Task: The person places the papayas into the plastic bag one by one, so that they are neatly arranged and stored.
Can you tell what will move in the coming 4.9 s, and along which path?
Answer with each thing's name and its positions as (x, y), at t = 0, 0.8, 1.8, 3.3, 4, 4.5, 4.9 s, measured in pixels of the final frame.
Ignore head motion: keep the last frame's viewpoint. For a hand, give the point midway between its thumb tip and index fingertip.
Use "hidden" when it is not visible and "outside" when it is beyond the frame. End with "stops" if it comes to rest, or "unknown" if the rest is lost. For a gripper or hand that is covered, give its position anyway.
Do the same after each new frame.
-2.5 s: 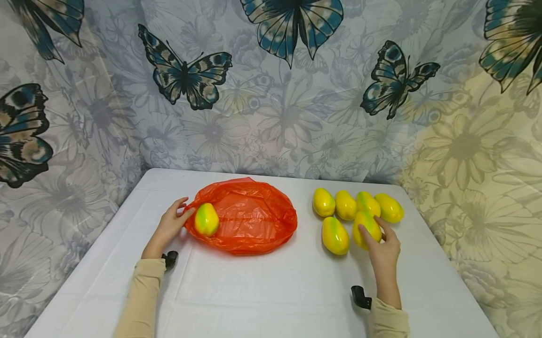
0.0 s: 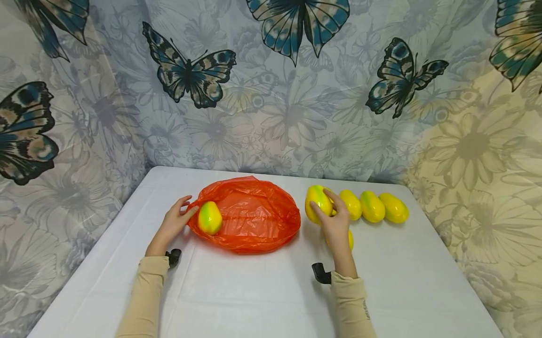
yellow-green papaya: (318, 204) (304, 203) (283, 203) (259, 209) (249, 212) (241, 215) (238, 218)
right hand: (325, 196) (311, 195) (289, 196) (263, 201) (254, 204) (246, 207) (242, 209)

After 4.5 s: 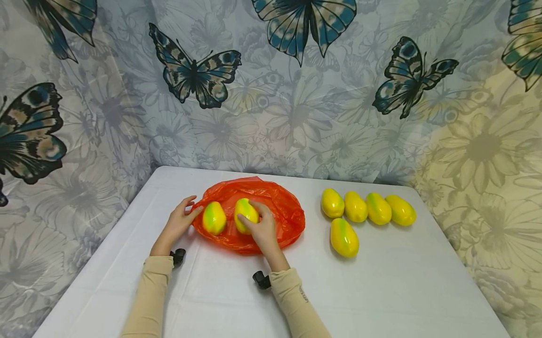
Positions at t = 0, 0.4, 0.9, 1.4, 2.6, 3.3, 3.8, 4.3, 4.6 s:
right hand: (250, 208) (246, 210) (243, 211) (244, 213) (246, 213) (255, 209) (264, 207) (276, 207) (286, 206)

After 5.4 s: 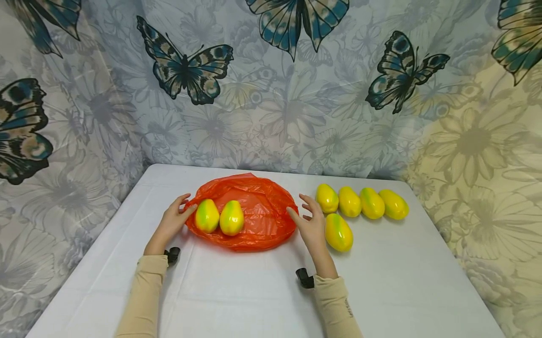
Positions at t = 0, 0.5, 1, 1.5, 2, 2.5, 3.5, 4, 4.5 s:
yellow-green papaya: (339, 233) (339, 233) (339, 233) (344, 232) (352, 234) (351, 234) (344, 232) (338, 227) (332, 222)
right hand: (301, 201) (315, 201) (331, 203) (344, 207) (359, 212) (363, 219) (351, 223) (343, 218) (337, 215)

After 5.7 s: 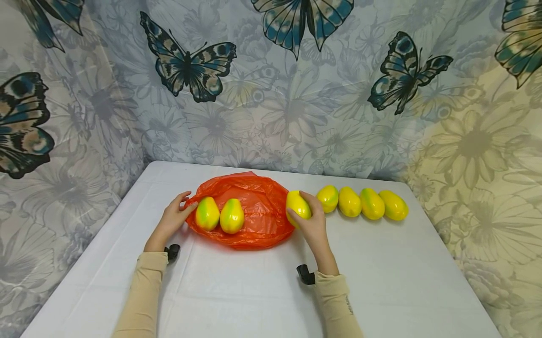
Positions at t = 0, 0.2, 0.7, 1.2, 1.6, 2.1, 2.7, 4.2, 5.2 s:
yellow-green papaya: (298, 208) (292, 208) (277, 209) (265, 210) (258, 212) (255, 215) stops
right hand: (302, 201) (295, 200) (280, 199) (267, 201) (261, 203) (257, 206) (259, 206) (261, 208) (279, 197)

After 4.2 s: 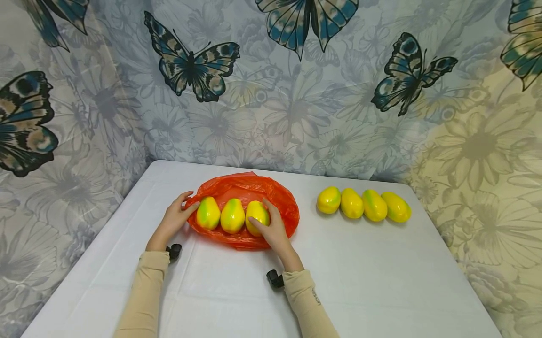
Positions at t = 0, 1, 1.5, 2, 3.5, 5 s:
right hand: (263, 208) (281, 197) (296, 192) (311, 187) (336, 186) (333, 198)

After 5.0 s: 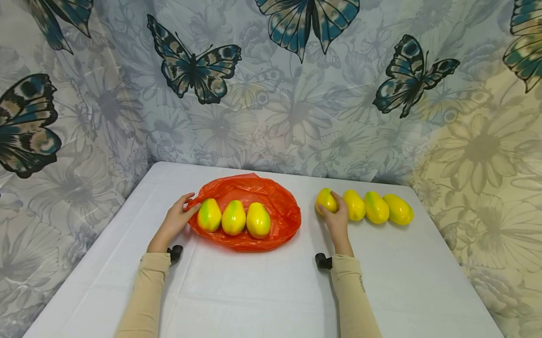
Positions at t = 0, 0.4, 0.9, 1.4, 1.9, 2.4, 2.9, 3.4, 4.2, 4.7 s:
yellow-green papaya: (327, 203) (325, 203) (321, 201) (311, 198) (302, 200) (292, 203) (285, 206) (282, 211) (281, 215) (282, 217)
right hand: (334, 200) (333, 199) (329, 198) (318, 197) (309, 198) (298, 202) (291, 206) (287, 211) stops

